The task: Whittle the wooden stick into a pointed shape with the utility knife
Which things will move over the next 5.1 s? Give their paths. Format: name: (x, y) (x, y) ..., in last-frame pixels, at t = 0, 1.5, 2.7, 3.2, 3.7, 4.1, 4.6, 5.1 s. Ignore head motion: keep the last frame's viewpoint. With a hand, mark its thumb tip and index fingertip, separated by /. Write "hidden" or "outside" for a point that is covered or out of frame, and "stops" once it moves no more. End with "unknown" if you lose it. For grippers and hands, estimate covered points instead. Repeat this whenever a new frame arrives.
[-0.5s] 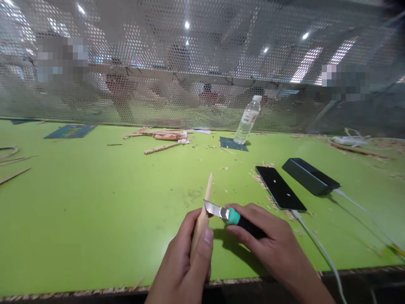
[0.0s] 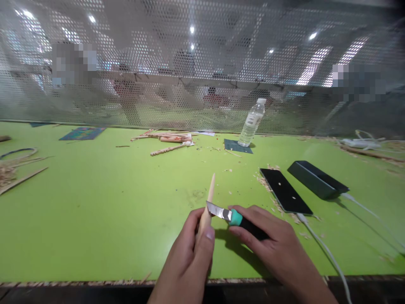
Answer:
pointed wooden stick: (205, 219) (208, 226) hidden (205, 224) (207, 224) stops
black and teal utility knife: (235, 218) (235, 236) (236, 233) (239, 226) (233, 239) (242, 231) (233, 240) (243, 228)
left hand: (212, 220)/(213, 211) (228, 233)/(222, 236) unknown
right hand: (231, 227)/(228, 213) (230, 251)/(227, 221) (232, 249)/(227, 216) (235, 240)/(230, 212) (231, 259)/(224, 224) (236, 247)/(232, 212) (232, 261)/(223, 224) (235, 244)/(232, 211)

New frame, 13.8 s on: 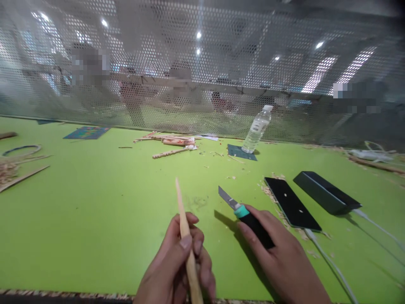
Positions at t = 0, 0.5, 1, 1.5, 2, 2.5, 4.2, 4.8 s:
pointed wooden stick: (187, 238) (196, 245) (199, 254) (199, 243) (202, 237) (204, 235) (209, 231) (211, 234)
black and teal utility knife: (242, 213) (237, 213) (236, 215) (243, 213) (245, 227) (235, 240) (235, 253) (261, 237)
left hand: (194, 229)/(196, 224) (210, 246)/(200, 226) (196, 225)/(193, 220) (210, 238)/(198, 209) (211, 241)/(209, 219) (219, 247)/(207, 219) (239, 246)/(224, 278) (238, 247)/(227, 277)
right hand: (241, 225)/(239, 210) (239, 224)/(236, 210) (239, 225)/(235, 212) (243, 226)/(238, 209) (243, 241)/(238, 222) (236, 253)/(230, 230) (234, 269)/(226, 240) (252, 247)/(252, 222)

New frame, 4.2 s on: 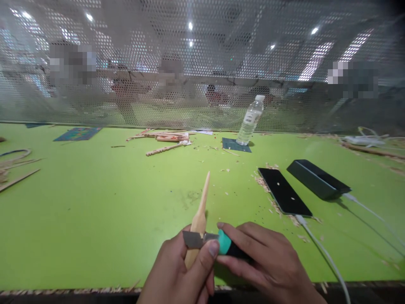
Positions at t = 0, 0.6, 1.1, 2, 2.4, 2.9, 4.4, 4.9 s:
black and teal utility knife: (224, 242) (249, 226) (236, 223) (249, 225) (236, 234) (226, 246) (243, 231) (227, 245)
left hand: (226, 235)/(214, 266) (226, 236)/(216, 265) (214, 227)/(221, 237) (205, 224)/(217, 241) (220, 242)/(206, 224) (224, 241)/(206, 236) unknown
right hand: (223, 257)/(216, 230) (241, 235)/(240, 212) (235, 236)/(230, 213) (250, 236)/(247, 219) (239, 247)/(234, 227) (228, 260)/(222, 232) (241, 242)/(239, 220) (228, 260)/(224, 231)

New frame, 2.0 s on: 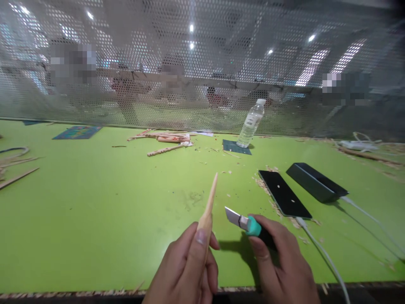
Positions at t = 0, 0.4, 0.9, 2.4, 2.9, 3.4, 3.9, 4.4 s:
pointed wooden stick: (206, 222) (206, 225) (210, 224) hidden (211, 225) (214, 224) stops
black and teal utility knife: (252, 226) (240, 236) (231, 248) (247, 233) (232, 246) (233, 244) (253, 232) (250, 232)
left hand: (212, 226)/(222, 243) (225, 244)/(210, 225) (230, 243)/(210, 238) unknown
right hand: (254, 238)/(250, 221) (244, 248)/(238, 229) (233, 262)/(226, 233) (246, 243)/(243, 221) (233, 261)/(228, 233) (231, 257)/(228, 230) (249, 243)/(248, 219) (247, 245)/(246, 223)

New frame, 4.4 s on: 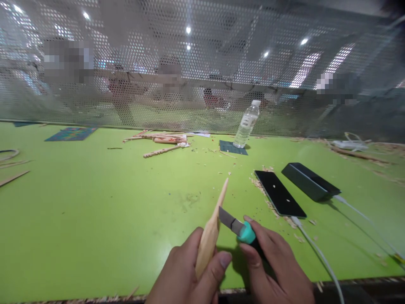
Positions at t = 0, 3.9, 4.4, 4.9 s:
black and teal utility knife: (246, 233) (251, 234) (248, 235) (229, 255)
right hand: (243, 246)/(242, 223) (250, 245)/(247, 221) (246, 246)/(243, 222) (230, 272)/(223, 238)

